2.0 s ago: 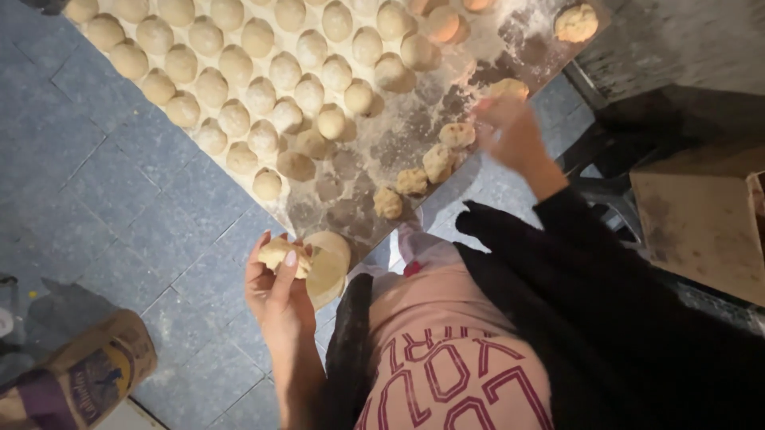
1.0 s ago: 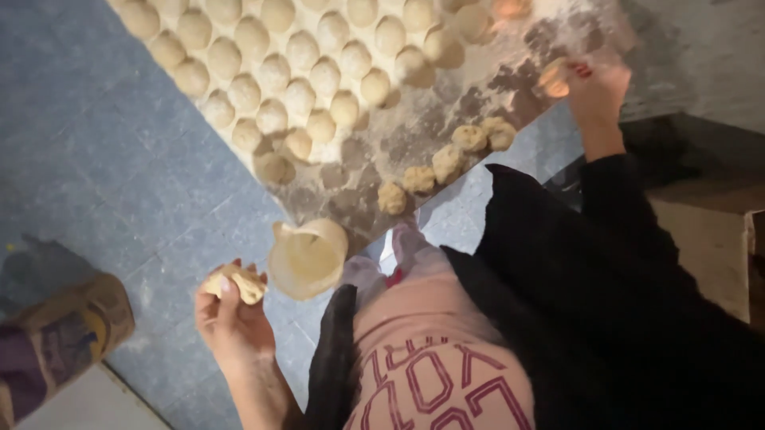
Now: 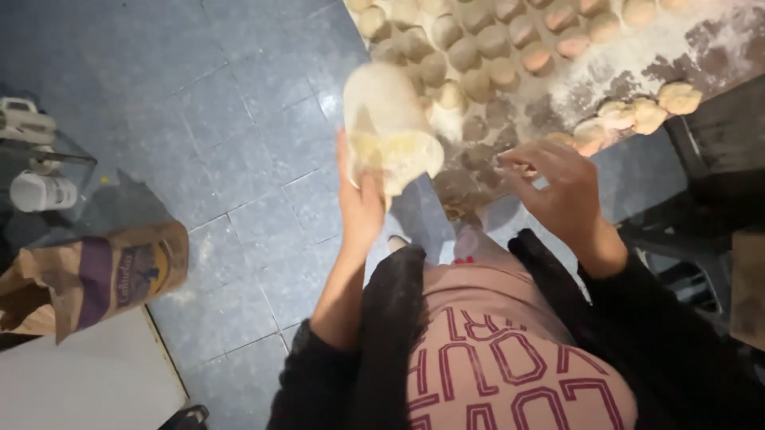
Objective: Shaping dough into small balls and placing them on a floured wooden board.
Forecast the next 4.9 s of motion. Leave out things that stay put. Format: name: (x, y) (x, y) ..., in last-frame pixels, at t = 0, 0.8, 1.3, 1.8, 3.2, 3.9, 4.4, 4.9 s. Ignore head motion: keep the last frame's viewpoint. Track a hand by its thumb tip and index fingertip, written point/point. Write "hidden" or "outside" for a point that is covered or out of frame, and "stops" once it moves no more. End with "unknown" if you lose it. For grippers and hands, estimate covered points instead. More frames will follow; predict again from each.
plastic flour pitcher: (388, 125) (452, 50) (335, 53) (317, 210) (349, 118) (380, 189) (451, 192) (402, 208)
left hand: (366, 176)/(341, 132) (440, 108)/(440, 44) (313, 95)/(290, 40) (309, 243)/(305, 221) (344, 141)/(320, 103) (356, 213)/(342, 175) (425, 200)/(419, 178) (413, 231)/(384, 184)
right hand: (510, 169)/(508, 159) (440, 61)/(435, 46) (617, 33)/(606, 25) unknown

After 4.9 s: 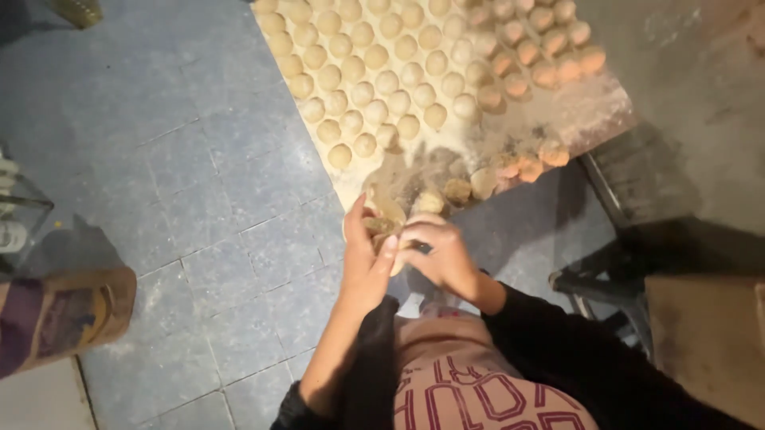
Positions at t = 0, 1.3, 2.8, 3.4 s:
small dough ball: hidden (425, 235) (365, 189) (357, 168)
left hand: (389, 233)/(363, 196) (411, 200)/(427, 198) (339, 180)/(344, 162) (297, 164)/(308, 139)
right hand: (398, 252)/(400, 235) (428, 234)/(421, 231) (346, 190)/(357, 190) (347, 190)/(348, 191)

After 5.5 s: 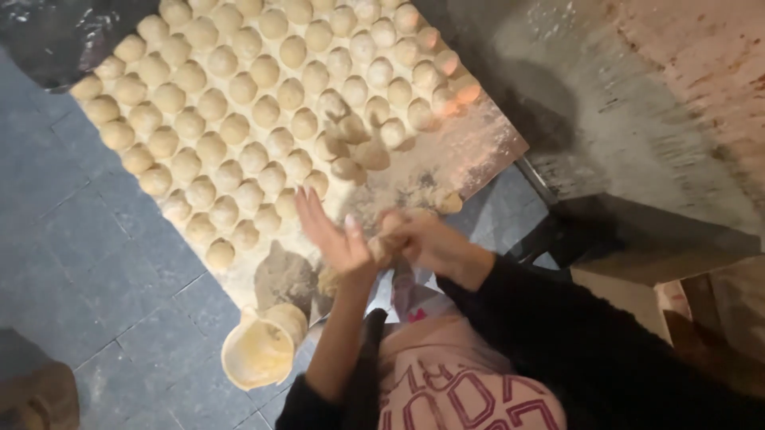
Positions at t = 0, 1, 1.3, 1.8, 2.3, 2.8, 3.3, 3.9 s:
small dough ball: (385, 245) (465, 103) stops
small dough ball: (448, 203) (448, 203) (435, 186) (308, 267) (248, 294) (256, 297) (248, 293) (263, 277)
left hand: (348, 217)/(309, 188) (318, 244)/(313, 234) (330, 245)/(320, 233) (283, 234)/(290, 201) (239, 261)/(220, 226) (231, 268)/(211, 229) (224, 261)/(209, 236) (244, 255)/(252, 246)
right hand: (394, 222)/(390, 205) (443, 172)/(438, 145) (434, 189)/(431, 179) (310, 248)/(309, 228) (255, 267)/(255, 247) (268, 271)/(266, 263) (256, 281)/(252, 279) (257, 290)/(249, 289)

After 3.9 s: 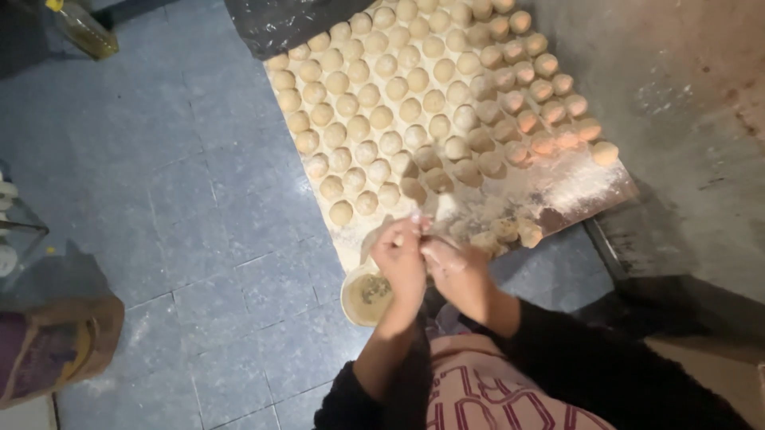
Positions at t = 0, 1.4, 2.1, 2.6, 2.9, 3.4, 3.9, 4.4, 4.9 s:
small dough ball: (604, 153) (604, 153) (604, 153) (604, 153) (604, 153) (601, 155) (599, 157) (556, 146) (556, 146)
small dough ball: (423, 241) hidden hidden hidden hidden (542, 163) stops
small dough ball: (528, 233) (528, 233) (528, 233) (528, 233) (528, 233) (528, 233) (528, 233) (528, 233) (451, 255)
left hand: (416, 217)/(419, 213) (391, 203)/(481, 165) (431, 198)/(515, 176) (465, 194)/(518, 169) (512, 191)/(484, 161) (435, 262)/(426, 250) (436, 266)/(429, 256) (415, 274)/(413, 263) (463, 239)/(458, 226)
right hand: (426, 246)/(426, 242) (393, 332)/(391, 295) (428, 301)/(429, 265) (475, 272)/(477, 246) (527, 218)/(520, 206) (560, 177)/(573, 143) (568, 169)/(580, 160) (537, 220)/(540, 195) (478, 250)/(477, 247)

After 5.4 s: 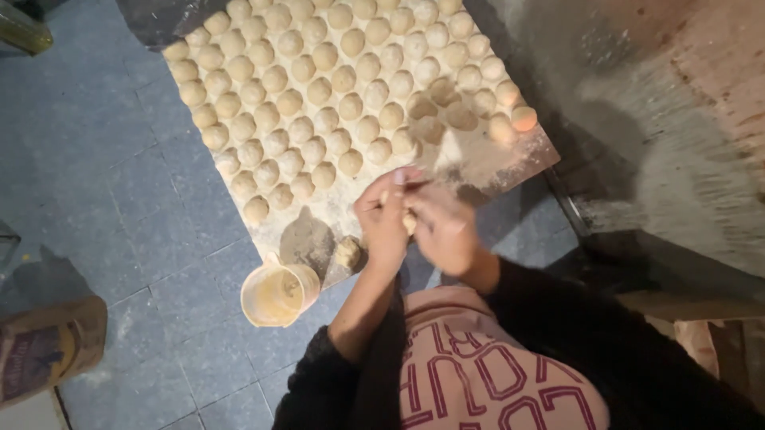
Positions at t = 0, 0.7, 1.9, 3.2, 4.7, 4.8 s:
small dough ball: (408, 222) (391, 213) (361, 175) hidden (461, 148) (460, 142)
left hand: (406, 180)/(418, 174) (405, 193)/(408, 175) (366, 162)/(369, 154) (394, 135)/(487, 101) (324, 267)/(322, 251) (323, 264)/(323, 247)
right hand: (420, 204)/(422, 198) (397, 211)/(407, 213) (385, 205)/(383, 199) (412, 253)/(405, 214) (463, 161)/(463, 137) (460, 161)/(462, 134)

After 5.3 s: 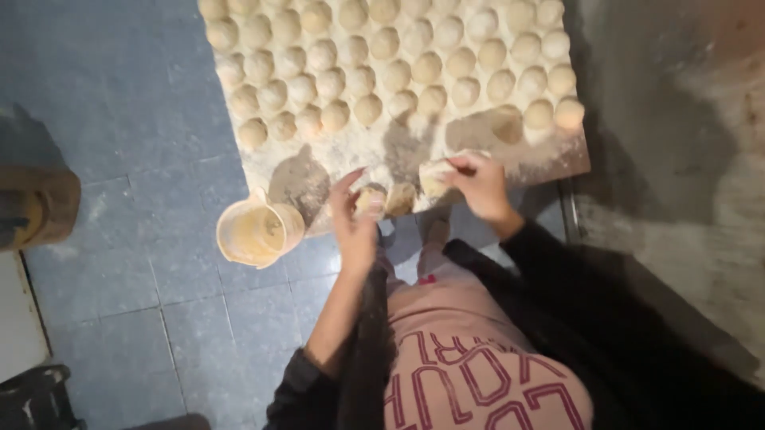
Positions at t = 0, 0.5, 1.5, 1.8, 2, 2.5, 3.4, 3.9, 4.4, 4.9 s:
small dough ball: (435, 179) (420, 239) (400, 239) (414, 237) (392, 211) (382, 204) (389, 208) (381, 218) hidden hidden
left hand: (369, 199)/(360, 177) (434, 182)/(426, 142) (410, 171)/(403, 140) (435, 160)/(443, 140) (410, 154)/(415, 136) (404, 157)/(418, 151) (421, 161)/(430, 158) (415, 158)/(428, 154) (392, 135)/(398, 131) (351, 156)/(451, 118)
right hand: (442, 178)/(439, 169) (425, 203)/(436, 188) (426, 187)/(430, 180) (429, 180)/(438, 179) (429, 182)/(429, 183) (419, 194)/(418, 191) (421, 197)/(421, 188) (420, 198)/(421, 196) (413, 197)/(405, 196) (406, 288)/(398, 217)

